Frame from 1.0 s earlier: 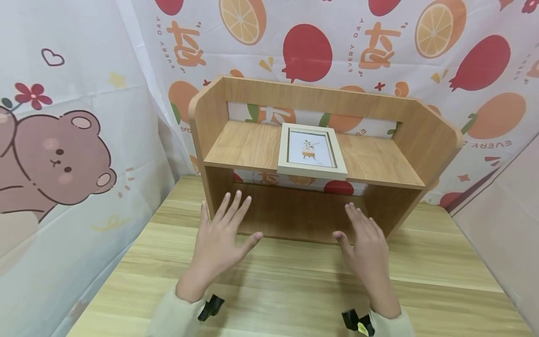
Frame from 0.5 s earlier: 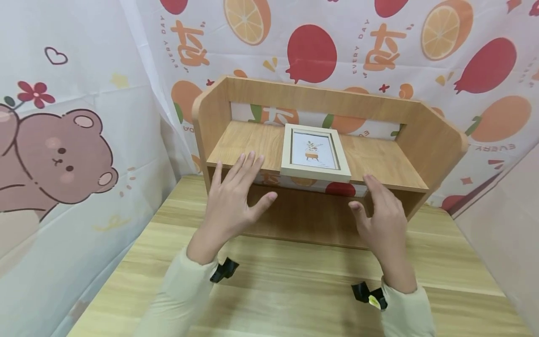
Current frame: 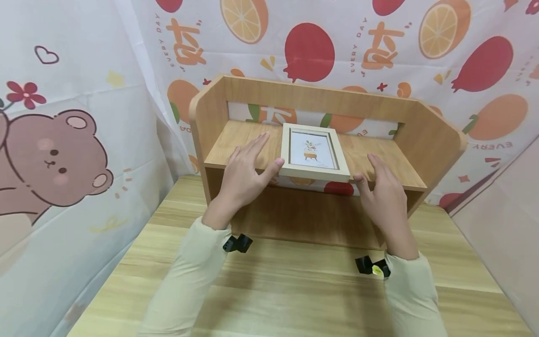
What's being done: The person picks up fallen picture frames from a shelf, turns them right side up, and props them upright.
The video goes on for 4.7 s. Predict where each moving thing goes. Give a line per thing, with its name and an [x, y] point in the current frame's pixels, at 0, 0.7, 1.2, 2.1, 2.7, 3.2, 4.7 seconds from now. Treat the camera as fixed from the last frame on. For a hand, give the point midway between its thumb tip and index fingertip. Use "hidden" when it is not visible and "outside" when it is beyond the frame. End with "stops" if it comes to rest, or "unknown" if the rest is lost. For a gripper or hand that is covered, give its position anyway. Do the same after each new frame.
cream picture frame with plant print: [314, 152] [314, 152] [313, 151] [313, 152] [313, 152] [313, 148] [316, 133]
left hand: [263, 146] [270, 149] [274, 151] [278, 155] [277, 156] [275, 155] [275, 147]
right hand: [349, 162] [340, 156] [333, 158] [327, 161] [327, 164] [328, 163] [331, 151]

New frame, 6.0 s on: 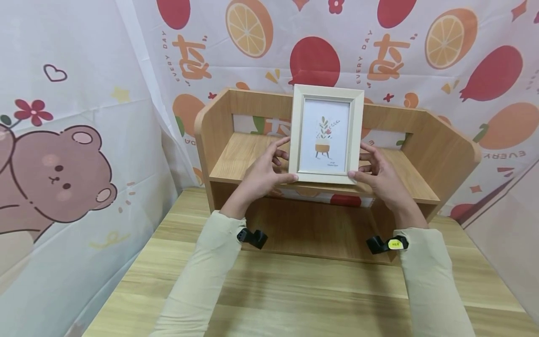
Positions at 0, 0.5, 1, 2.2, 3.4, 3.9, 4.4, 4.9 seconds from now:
cream picture frame with plant print: [326, 135] [328, 133] [331, 132] [335, 132] stops

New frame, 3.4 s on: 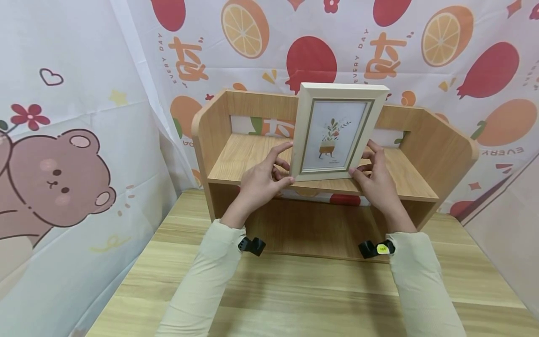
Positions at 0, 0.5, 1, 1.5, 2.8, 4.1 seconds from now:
right hand: [345, 153] [345, 152] [338, 152] [337, 152] [332, 148] [348, 134]

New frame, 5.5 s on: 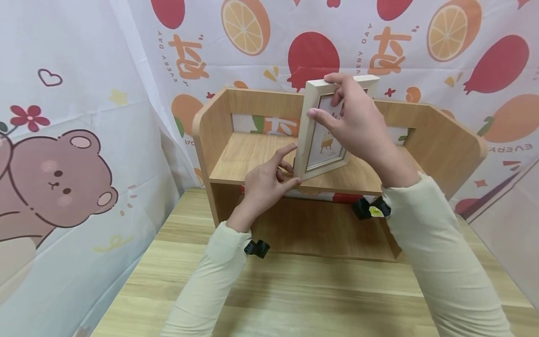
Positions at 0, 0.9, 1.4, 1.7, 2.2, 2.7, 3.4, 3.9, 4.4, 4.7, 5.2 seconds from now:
left hand: [285, 163] [288, 165] [291, 166] [294, 167] [296, 168] [299, 168] [306, 169] [309, 168] [309, 169] [305, 168] [303, 165]
right hand: [304, 96] [307, 96] [309, 98] [314, 96] [313, 94] [317, 93] [321, 94] stops

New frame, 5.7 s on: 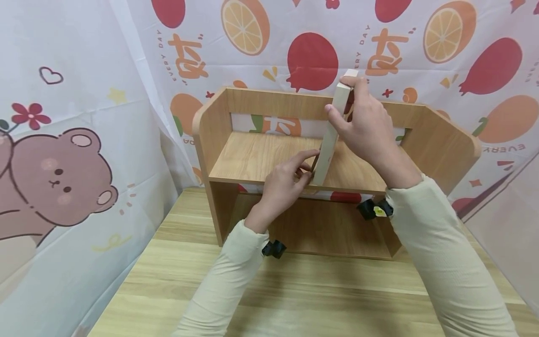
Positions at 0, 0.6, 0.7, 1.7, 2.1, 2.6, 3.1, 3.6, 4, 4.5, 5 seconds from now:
cream picture frame with plant print: [332, 127] [329, 128] [329, 128] [322, 128] stops
left hand: [301, 163] [295, 161] [293, 161] [282, 159] [280, 159] [280, 158] [280, 158] [279, 156] [278, 154] [276, 153] [274, 152]
right hand: [322, 94] [315, 93] [312, 92] [297, 95] [295, 97] [297, 100] [295, 100] [294, 98] [292, 97] [289, 96] [287, 96]

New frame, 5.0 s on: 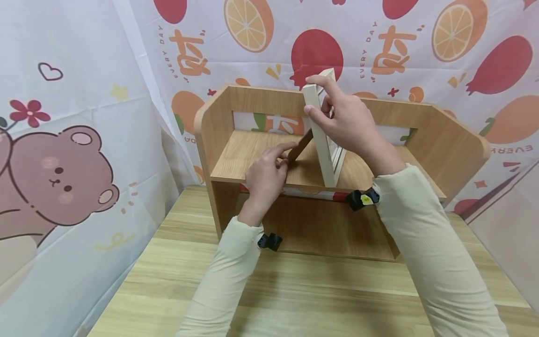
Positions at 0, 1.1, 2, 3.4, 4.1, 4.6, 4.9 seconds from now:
left hand: [277, 151] [274, 150] [291, 161] [302, 166] [294, 163] [292, 164] [289, 164]
right hand: [292, 94] [289, 92] [289, 92] [284, 90] [285, 85] [293, 80] [298, 77]

